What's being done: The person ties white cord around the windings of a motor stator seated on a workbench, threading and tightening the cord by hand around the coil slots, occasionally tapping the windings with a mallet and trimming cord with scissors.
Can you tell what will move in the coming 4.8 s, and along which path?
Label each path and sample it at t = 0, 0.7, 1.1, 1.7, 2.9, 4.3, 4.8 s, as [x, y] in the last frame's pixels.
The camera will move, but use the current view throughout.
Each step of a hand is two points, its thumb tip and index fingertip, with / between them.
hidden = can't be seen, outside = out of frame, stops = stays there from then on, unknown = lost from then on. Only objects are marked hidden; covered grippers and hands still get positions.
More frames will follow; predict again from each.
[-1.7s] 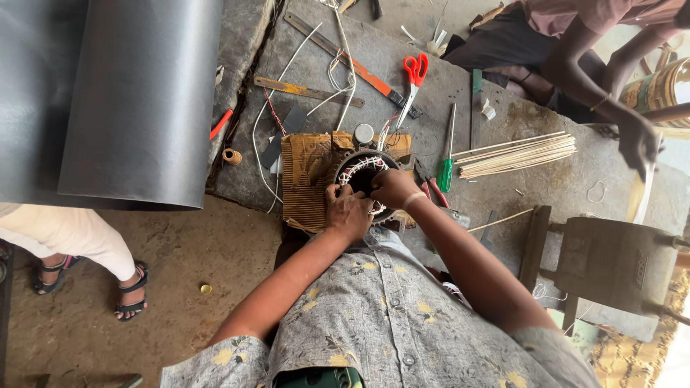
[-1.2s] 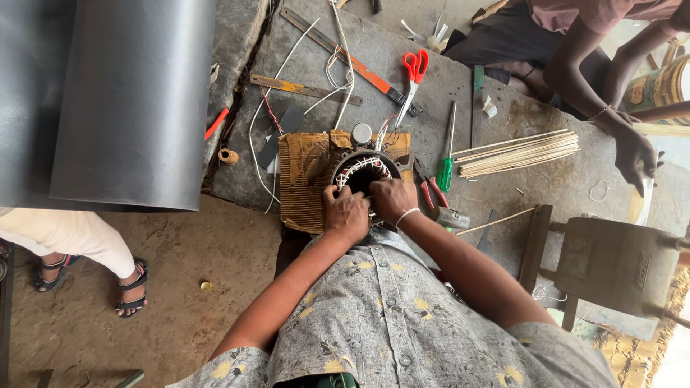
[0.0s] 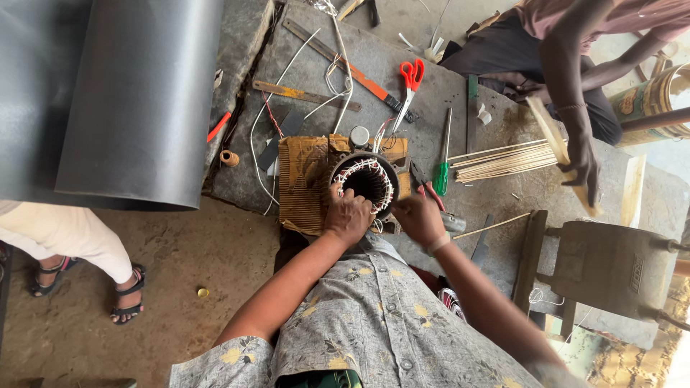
green-handled mallet: [451, 227] [451, 227] [451, 227] [452, 227] [456, 233] [379, 195] [399, 201]
white lacing cord: [379, 217] [379, 219] [382, 209] [377, 201] [362, 226] [387, 232] [385, 225]
left hand: [372, 211]/[362, 213] [376, 214]/[362, 215] [374, 204]/[373, 204] [377, 195]/[374, 191] [400, 240]/[403, 237] [403, 257]/[397, 247] [381, 259]/[388, 248]
right hand: [388, 208]/[390, 208] [373, 203]/[381, 202] [389, 199]/[390, 191] [430, 226]/[463, 225] [452, 244]/[445, 252] [381, 208]/[397, 206] [399, 216]/[408, 207]

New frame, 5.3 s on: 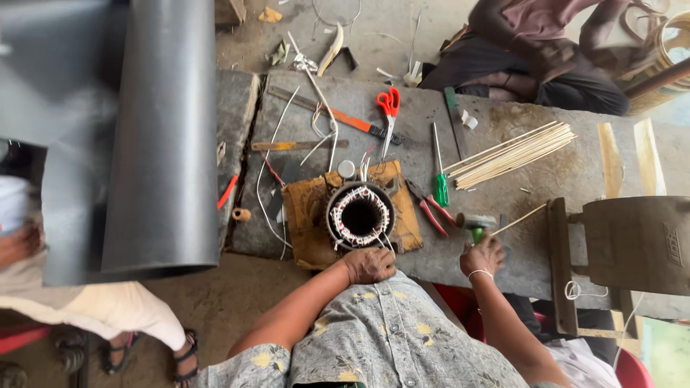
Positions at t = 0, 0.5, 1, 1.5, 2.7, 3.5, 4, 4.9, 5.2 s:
red-handled scissors: [389, 117] [389, 117] [389, 117] [389, 117] [391, 339] [349, 358] [374, 355] [369, 304] [369, 305]
brown cardboard sheet: [332, 214] [332, 212] [342, 205] stops
white lacing cord: [384, 241] [384, 251] [354, 267] stops
left hand: [388, 271]/[389, 268] [382, 271]/[390, 267] [338, 276]/[357, 282] [330, 288]/[350, 282] [355, 247]/[354, 249] [361, 251]/[368, 248] [362, 249]/[370, 250] [370, 240]/[378, 238] [365, 251]/[367, 250]
right hand: [466, 238]/[491, 217] [374, 170]/[380, 183] [411, 211]/[402, 216] [424, 144]/[417, 135] [386, 347]/[386, 345] outside/[337, 385] [355, 383]/[374, 375] [357, 336]/[382, 335] [355, 338]/[382, 338]

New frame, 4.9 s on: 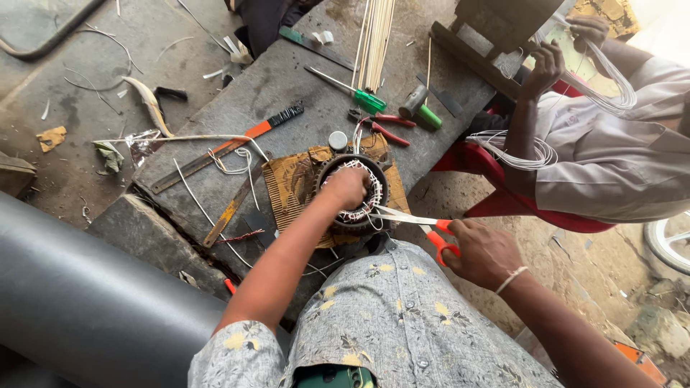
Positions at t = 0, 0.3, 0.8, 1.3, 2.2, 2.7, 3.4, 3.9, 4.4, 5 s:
red-handled scissors: [429, 225] [430, 226] [424, 223] [414, 223] [392, 214] [386, 215] [381, 214] [425, 200] [459, 207] [419, 167]
left hand: [364, 192]/[366, 184] [369, 203]/[369, 201] [368, 203]/[370, 200] [363, 202]/[367, 200] [364, 202]/[368, 198] [363, 198]/[371, 198] [364, 201]/[370, 198] [334, 160]/[338, 160] [359, 205]/[365, 205] [345, 201]/[346, 193]
right hand: [445, 252]/[455, 232] [447, 254]/[458, 233] [438, 249]/[452, 236] [428, 245]/[439, 236] [400, 232]/[407, 224] [392, 231]/[401, 220] [387, 237]/[401, 216] [440, 229]/[448, 207] [468, 232]/[478, 220] [426, 182]/[430, 174]

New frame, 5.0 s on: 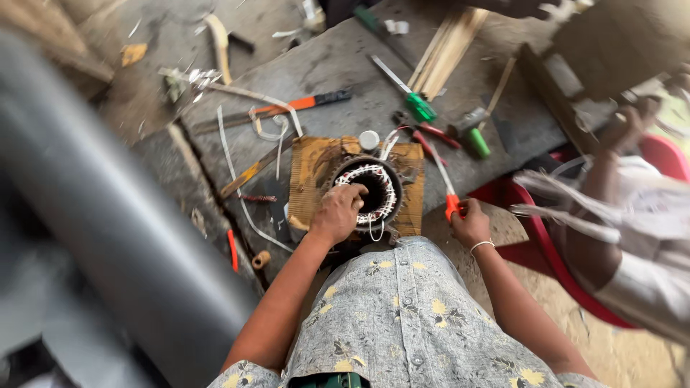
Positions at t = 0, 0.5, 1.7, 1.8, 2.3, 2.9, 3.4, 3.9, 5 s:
red-handled scissors: [450, 192] [446, 166] stops
left hand: [359, 202]/[363, 194] [369, 227]/[364, 211] [344, 235]/[341, 223] [347, 236]/[345, 228] [363, 225]/[361, 218] [368, 211]/[374, 213] [364, 214]/[367, 214] [365, 211]/[368, 211] [368, 209]/[370, 209]
right hand: [451, 210]/[459, 202] [446, 177]/[450, 170] [365, 208]/[369, 202] [368, 203]/[374, 200] [376, 211]/[381, 206] [384, 192]/[380, 185] [425, 192]/[422, 184] [434, 197]/[432, 188] [444, 201]/[442, 192]

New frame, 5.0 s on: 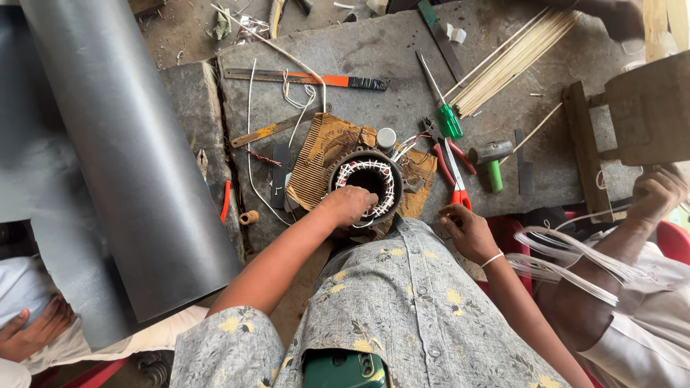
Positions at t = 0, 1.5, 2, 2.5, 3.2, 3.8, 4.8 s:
white lacing cord: [363, 223] [369, 214] [370, 206] [377, 214] [378, 224] [385, 215] [383, 211]
left hand: [367, 204]/[369, 206] [364, 211]/[360, 211] [355, 211]/[356, 204] [363, 211]/[364, 210] [376, 214]/[366, 213] stops
right hand: [442, 221]/[444, 212] [369, 202]/[366, 195] [372, 192]/[369, 193] [380, 215]/[380, 213] [392, 210]/[390, 208] [380, 208]/[391, 201] [381, 203]/[387, 198]

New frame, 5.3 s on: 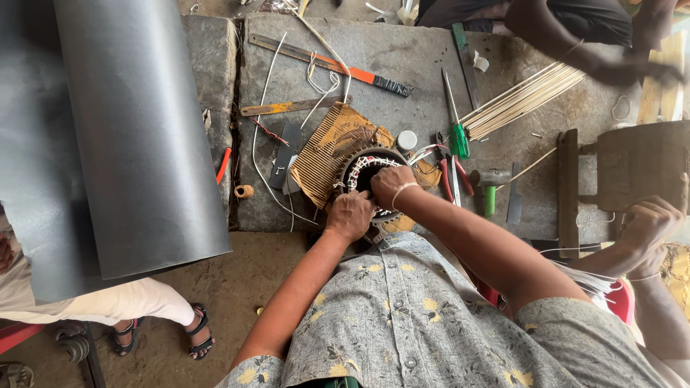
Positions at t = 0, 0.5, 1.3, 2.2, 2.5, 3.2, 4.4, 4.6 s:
left hand: [371, 207]/[368, 210] [368, 201]/[365, 205] [380, 212]/[373, 210] [380, 212]/[375, 208] [382, 213]/[378, 210] [381, 212]/[376, 191] stops
right hand: [377, 195]/[387, 192] [377, 192]/[379, 193] [388, 219]/[389, 209] [391, 233]/[385, 222] [398, 240]/[390, 228] [401, 202]/[402, 204] [394, 201]/[397, 209] [396, 185]/[405, 198]

